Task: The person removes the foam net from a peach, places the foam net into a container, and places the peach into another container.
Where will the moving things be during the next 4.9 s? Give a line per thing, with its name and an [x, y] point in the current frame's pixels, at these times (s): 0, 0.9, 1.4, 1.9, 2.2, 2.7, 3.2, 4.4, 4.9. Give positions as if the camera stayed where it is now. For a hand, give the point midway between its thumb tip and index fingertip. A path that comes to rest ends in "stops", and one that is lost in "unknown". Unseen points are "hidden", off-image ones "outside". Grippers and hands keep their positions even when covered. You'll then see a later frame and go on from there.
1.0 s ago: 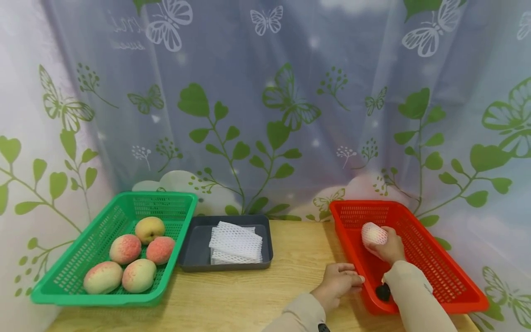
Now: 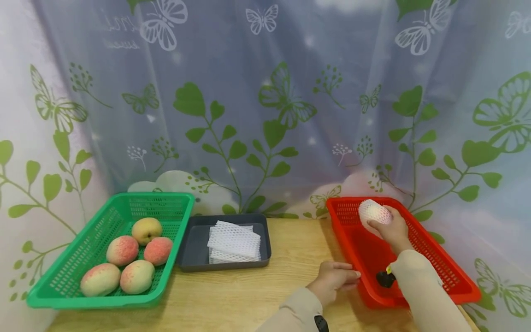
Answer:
pale yellow peach: [375, 216] [351, 213] [319, 230] [294, 251] [286, 257] [272, 274] [262, 285] [259, 279] [259, 279]
white foam net: [374, 215] [348, 212] [315, 228] [292, 249] [284, 256] [272, 274] [262, 285] [259, 279] [259, 279]
left hand: [353, 265] [315, 240] [291, 225] [285, 238] [278, 248] [264, 265] [255, 279] [247, 270] [246, 271]
right hand: [371, 211] [346, 208] [316, 226] [294, 244] [289, 249] [280, 260] [270, 273] [266, 265] [267, 264]

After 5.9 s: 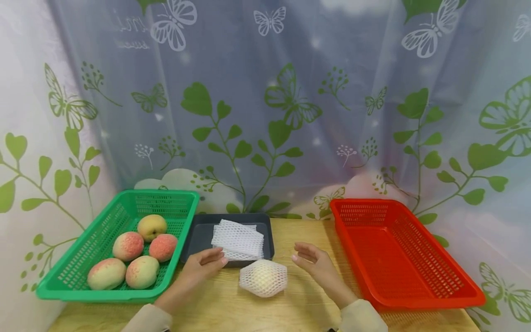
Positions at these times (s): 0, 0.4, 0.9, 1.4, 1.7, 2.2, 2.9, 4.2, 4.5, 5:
pale yellow peach: [263, 278] [263, 278] [263, 278] [263, 278] [263, 278] [265, 277] [264, 277] [269, 259] stops
white foam net: [263, 279] [263, 279] [263, 279] [263, 279] [263, 279] [265, 277] [264, 277] [267, 259] stops
left hand: [227, 249] [217, 249] [217, 249] [231, 255] [242, 262] [253, 264] [256, 267] [242, 244] [244, 250] [249, 249]

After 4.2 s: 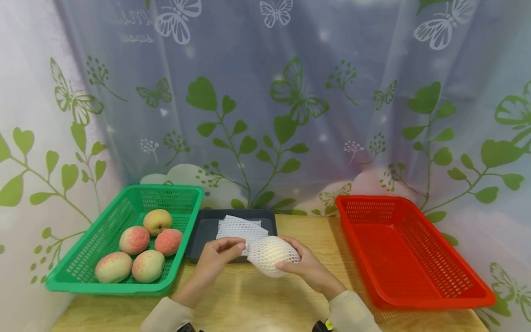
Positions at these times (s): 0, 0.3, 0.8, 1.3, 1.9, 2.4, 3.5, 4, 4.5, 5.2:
pale yellow peach: [274, 255] [274, 255] [274, 259] [269, 259] [265, 260] [253, 248] [161, 217] [147, 232] [144, 239] [144, 238]
white foam net: [272, 255] [272, 255] [273, 259] [271, 259] [270, 259] [272, 249] [255, 208] [241, 217] [241, 232] [240, 232]
left hand: [247, 240] [249, 246] [254, 245] [258, 249] [258, 253] [249, 240] [165, 208] [153, 221] [149, 228] [149, 228]
right hand: [277, 245] [277, 245] [277, 248] [278, 250] [280, 251] [281, 241] [270, 204] [255, 214] [255, 235] [254, 232]

